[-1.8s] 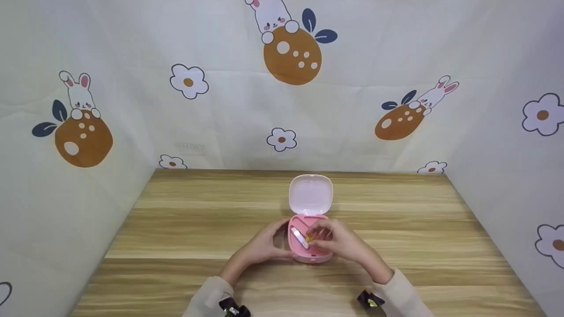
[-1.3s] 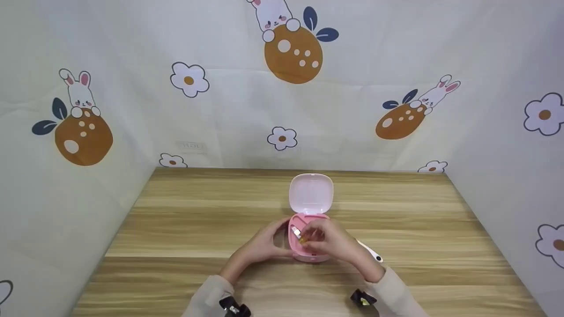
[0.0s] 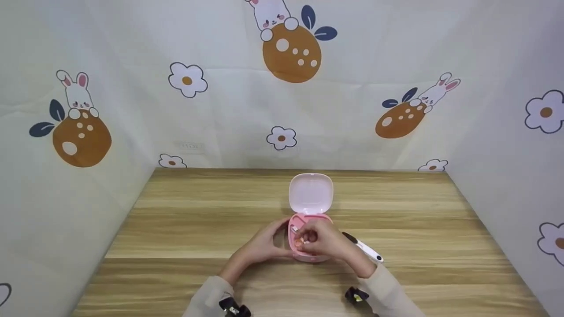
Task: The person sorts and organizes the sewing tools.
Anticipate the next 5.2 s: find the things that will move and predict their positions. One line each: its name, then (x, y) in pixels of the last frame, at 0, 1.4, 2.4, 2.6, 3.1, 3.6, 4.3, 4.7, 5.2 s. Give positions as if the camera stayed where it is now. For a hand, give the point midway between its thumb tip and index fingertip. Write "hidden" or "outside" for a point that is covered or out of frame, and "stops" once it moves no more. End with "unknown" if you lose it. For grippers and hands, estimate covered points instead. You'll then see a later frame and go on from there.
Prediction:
right hand: (294, 248) (309, 236) (345, 234) (348, 237) (351, 242) (353, 248) (353, 249) (353, 248) (355, 244)

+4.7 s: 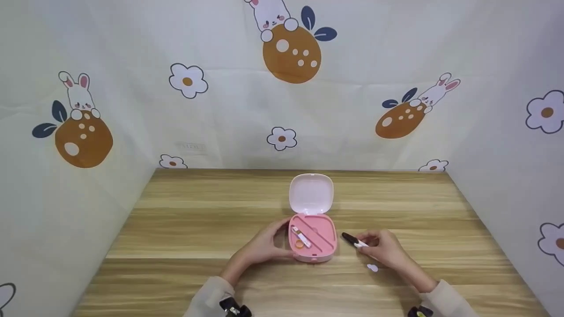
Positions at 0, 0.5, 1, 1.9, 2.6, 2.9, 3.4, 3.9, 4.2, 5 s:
white thread snips with black cap: (362, 246) (363, 241) (358, 237) (340, 233) (326, 232) (322, 231) (316, 230) stops
right hand: (353, 248) (355, 245) (350, 240) (333, 235) (319, 233) (317, 234) (310, 233) stops

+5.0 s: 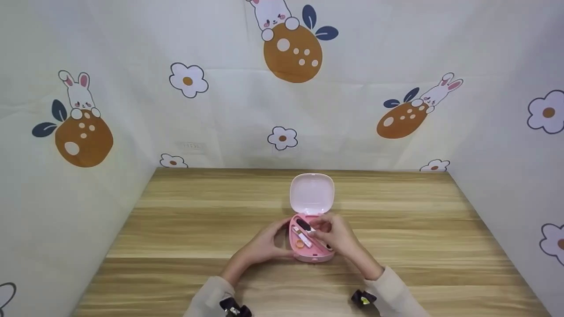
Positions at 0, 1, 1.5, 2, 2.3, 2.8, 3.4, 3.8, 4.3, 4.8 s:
right hand: (307, 233) (326, 233) (335, 233) (353, 242) (363, 249) (369, 262) (369, 271) stops

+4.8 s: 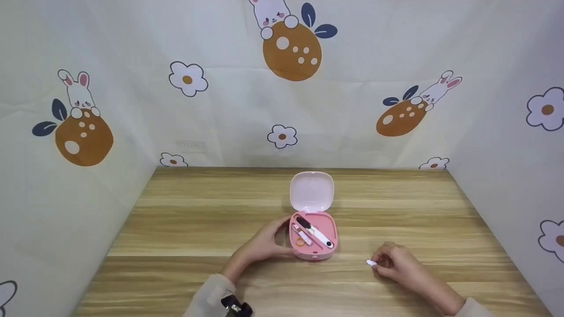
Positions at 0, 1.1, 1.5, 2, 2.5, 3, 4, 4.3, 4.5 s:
small white needle threader: (371, 262) (373, 257) (366, 258) (365, 258) (368, 259) (363, 249) (350, 232) (345, 227) (342, 225)
right hand: (369, 268) (371, 264) (365, 261) (361, 261) (364, 262) (357, 254) (346, 236) (341, 232) (338, 229)

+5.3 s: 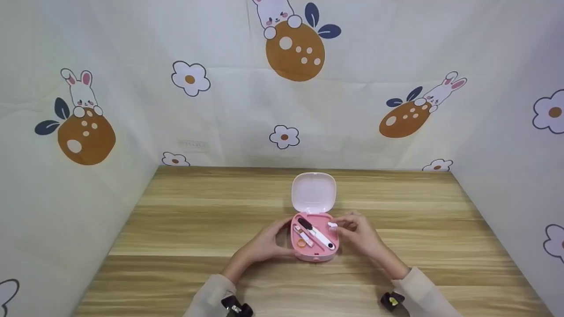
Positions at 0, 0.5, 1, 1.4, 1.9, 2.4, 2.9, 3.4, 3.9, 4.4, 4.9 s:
pink sewing kit case lid: (314, 193) (314, 193) (314, 193) (314, 193) (314, 193) (314, 193) (314, 193) (314, 194) (314, 198) (316, 201) (317, 204)
left hand: (294, 237) (294, 237) (294, 237) (291, 233) (289, 209) (294, 187) (296, 181) (297, 183) (303, 185) (305, 194) (302, 203)
right hand: (329, 229) (323, 230) (323, 231) (325, 228) (335, 206) (332, 184) (327, 182) (326, 180) (325, 186) (326, 194) (328, 203)

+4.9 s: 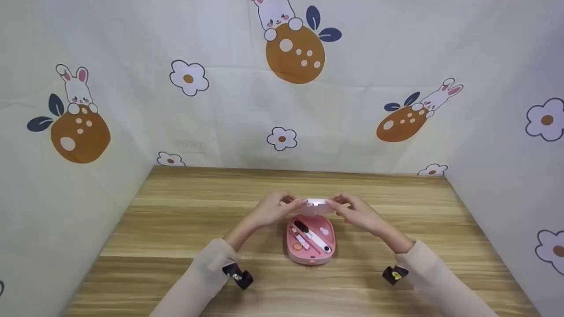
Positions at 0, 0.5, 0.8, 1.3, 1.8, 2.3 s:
pink sewing kit case lid: (314, 207) (314, 214) (313, 218) (312, 224) (312, 229) (312, 233)
left hand: (299, 206) (300, 215) (299, 219) (299, 227) (299, 233) (298, 238)
right hand: (325, 206) (320, 215) (319, 220) (319, 227) (318, 235) (317, 241)

